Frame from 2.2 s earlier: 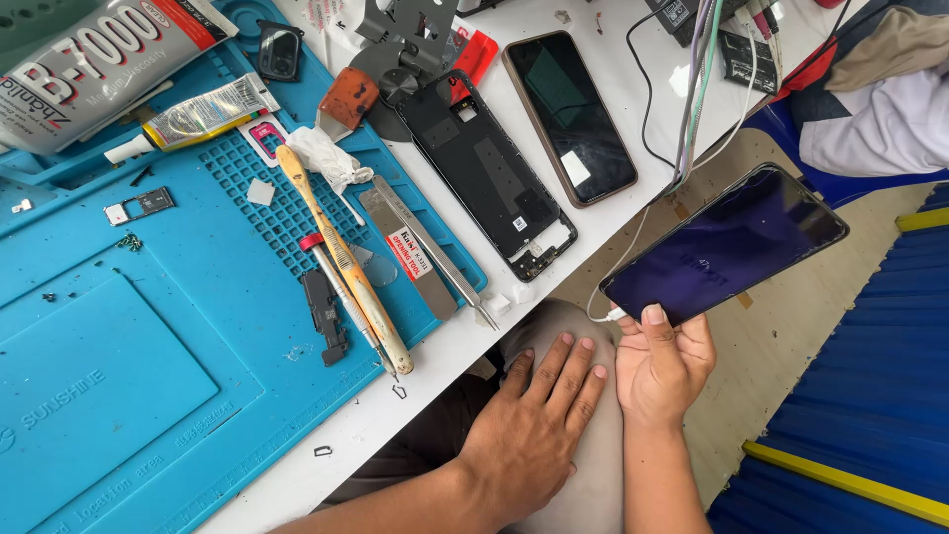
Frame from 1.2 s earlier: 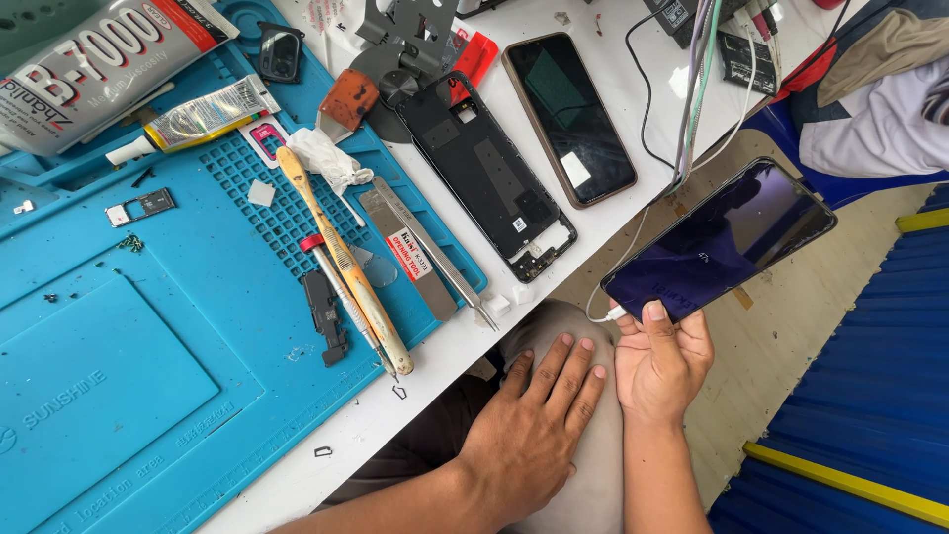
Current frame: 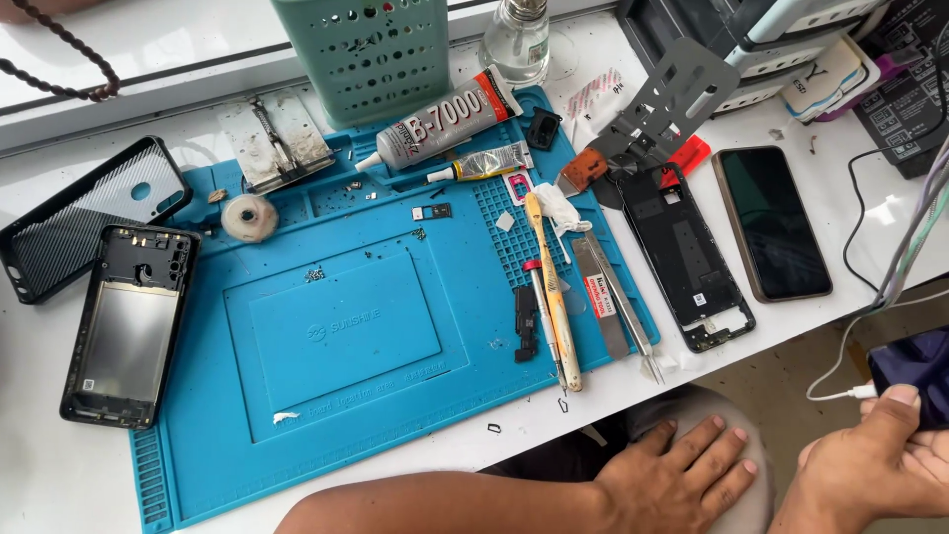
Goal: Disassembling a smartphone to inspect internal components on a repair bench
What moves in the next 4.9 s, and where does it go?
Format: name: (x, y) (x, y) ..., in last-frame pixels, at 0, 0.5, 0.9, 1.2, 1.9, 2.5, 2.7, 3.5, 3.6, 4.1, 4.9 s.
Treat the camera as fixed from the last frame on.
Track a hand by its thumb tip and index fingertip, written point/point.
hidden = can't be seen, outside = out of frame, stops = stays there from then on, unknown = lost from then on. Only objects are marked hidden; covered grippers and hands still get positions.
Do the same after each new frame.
black smartphone with exposed internals: (919, 371) (921, 377) outside outside (845, 383) (897, 372) (906, 378) (872, 377) (870, 382) (876, 387) (777, 379)
white charging cable: (857, 320) (857, 320) (880, 318) outside (948, 330) outside outside outside outside outside outside
left hand: (716, 506)/(749, 471) (717, 500)/(754, 470) (774, 526)/(808, 478) outside/(908, 281) (877, 339)/(870, 346) (887, 336)/(905, 321) (889, 335)/(877, 366) (918, 476)/(865, 345) (914, 479)/(864, 346) (892, 470)/(873, 357) (821, 448)/(841, 352)
right hand: (913, 395)/(879, 418) (898, 402)/(892, 395) (843, 416)/(854, 411) (858, 446)/(878, 410) (810, 465)/(847, 441) (848, 462)/(841, 443) (858, 466)/(847, 448) (848, 469)/(859, 432) (846, 466)/(854, 434) (859, 476)/(854, 442) (775, 495)/(822, 446)

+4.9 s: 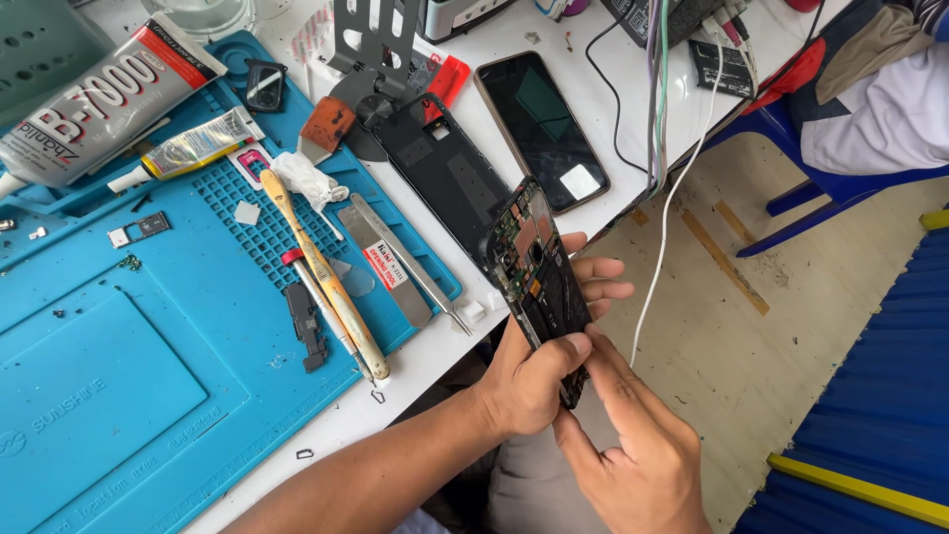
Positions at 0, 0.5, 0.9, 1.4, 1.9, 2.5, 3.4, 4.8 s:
black smartphone with exposed internals: (541, 289) (549, 290) (557, 293) (565, 282) (565, 284) (554, 305) (538, 308) (686, 302)
white charging cable: (667, 205) (670, 199) (661, 203) (652, 208) (655, 207) (659, 208) (691, 201) (606, 226)
left hand: (579, 346)/(585, 244) (578, 345)/(593, 243) (583, 347)/(594, 246) (615, 329)/(574, 250) (616, 331)/(578, 256) (604, 336)/(581, 291) (609, 344)/(572, 255) unknown
right hand: (569, 398)/(588, 341) (563, 405)/(595, 357) (571, 410)/(599, 355) (591, 411)/(609, 349) (593, 410)/(605, 354) (581, 414)/(598, 366) (589, 411)/(609, 341) (612, 331)/(632, 285)

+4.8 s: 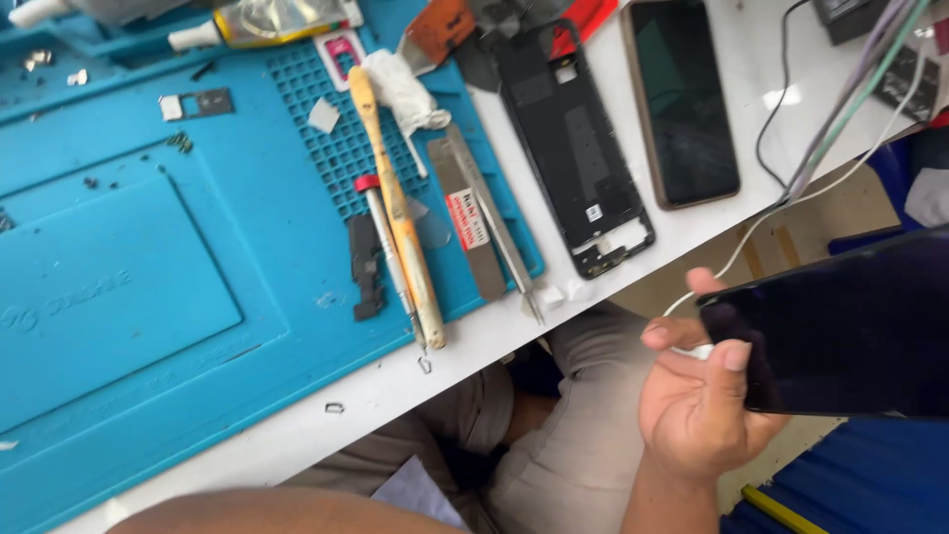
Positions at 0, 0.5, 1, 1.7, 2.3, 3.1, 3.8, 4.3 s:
black smartphone with exposed internals: (845, 334) (852, 239) (831, 246) (743, 257) (712, 274) (712, 299) (721, 244) (724, 198)
white charging cable: (764, 218) (805, 193) (926, 75) (911, 133) (887, 165) (841, 183) (855, 172) (867, 166)
right hand: (731, 341)/(770, 295) (719, 331)/(728, 283) (704, 333)/(700, 290) (684, 346)/(662, 299) (672, 342)/(655, 378) (723, 374)/(706, 351) (718, 342)/(720, 325) (730, 309)/(725, 378)

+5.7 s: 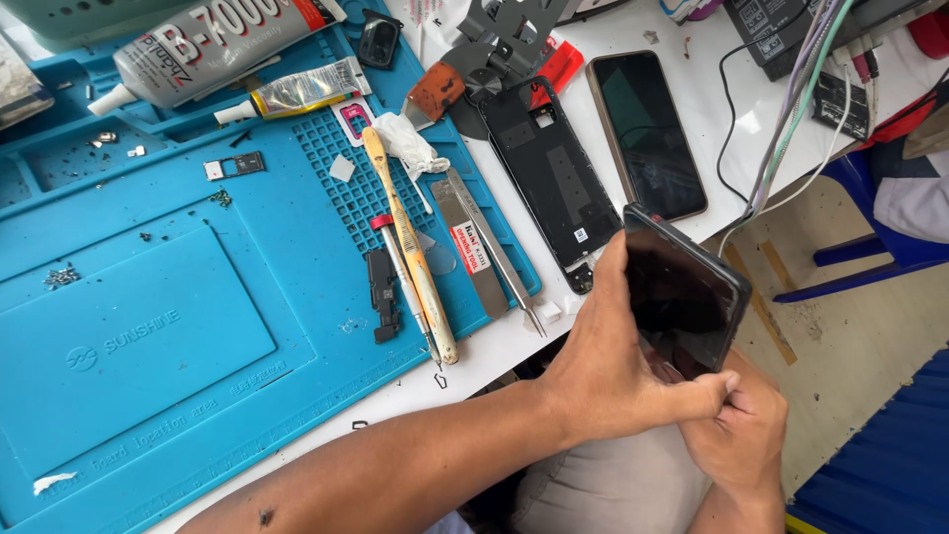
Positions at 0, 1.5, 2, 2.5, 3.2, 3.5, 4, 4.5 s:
black smartphone with exposed internals: (682, 294) (663, 270) stops
left hand: (722, 382)/(675, 252) (713, 344)/(636, 229) (714, 336)/(629, 214) (713, 333)/(626, 218) (709, 333)/(628, 222) stops
right hand: (702, 385)/(722, 425) (667, 370)/(679, 413) (658, 367)/(665, 400) (659, 364)/(667, 399) (660, 370)/(662, 399) stops

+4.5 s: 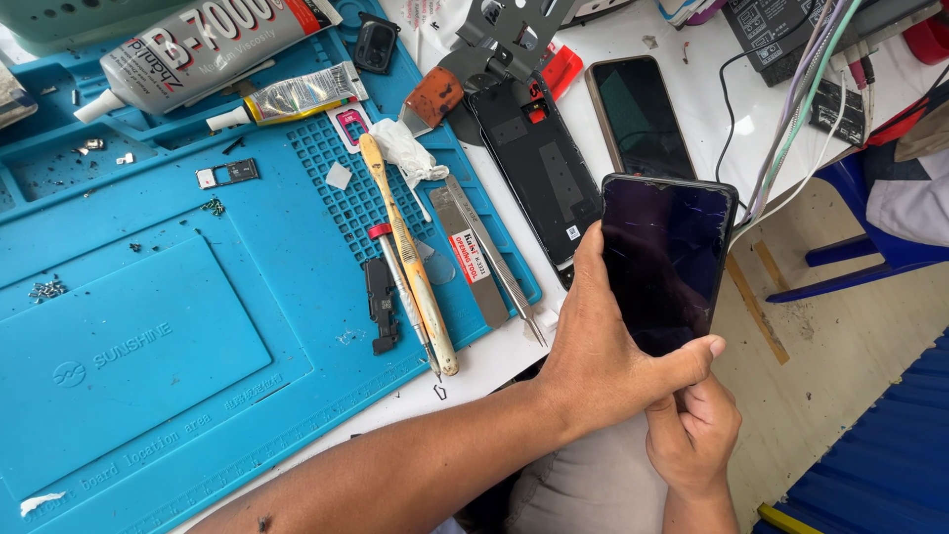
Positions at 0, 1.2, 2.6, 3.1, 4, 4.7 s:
black smartphone with exposed internals: (664, 268) (666, 269) (660, 265) (653, 267) (652, 281) (644, 292)
white charging cable: (780, 206) (780, 206) (777, 208) (755, 226) (751, 234) (752, 239)
left hand: (708, 344)/(627, 225) (709, 344)/(629, 233) (711, 339)/(635, 230) (713, 340)/(632, 236) (700, 359)/(671, 273) (677, 362)/(656, 222)
right hand: (656, 377)/(660, 405) (656, 377)/(663, 408) (653, 374)/(660, 403) (656, 373)/(661, 396) (671, 380)/(670, 384) (653, 388)/(676, 365)

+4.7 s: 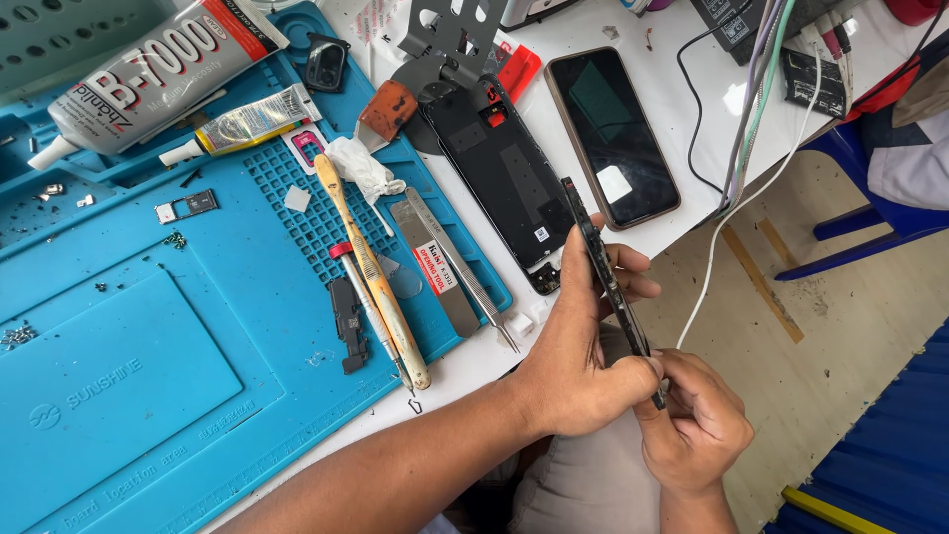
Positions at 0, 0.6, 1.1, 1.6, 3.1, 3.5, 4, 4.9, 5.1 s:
black smartphone with exposed internals: (611, 289) (588, 289) (583, 286) (578, 287) (596, 297) (602, 300) stops
white charging cable: (721, 225) (729, 225) (727, 230) (721, 234) (720, 239) (720, 233) (770, 182) stops
left hand: (639, 361)/(610, 219) (628, 345)/(619, 218) (614, 340)/(613, 220) (609, 339)/(615, 234) (615, 343)/(647, 250) (618, 346)/(651, 254) (619, 343)/(655, 255) stops
right hand: (632, 384)/(655, 359) (644, 377)/(660, 352) (653, 379)/(659, 362) (653, 385)/(658, 371) (660, 414)/(678, 391) (684, 407)/(698, 385) stops

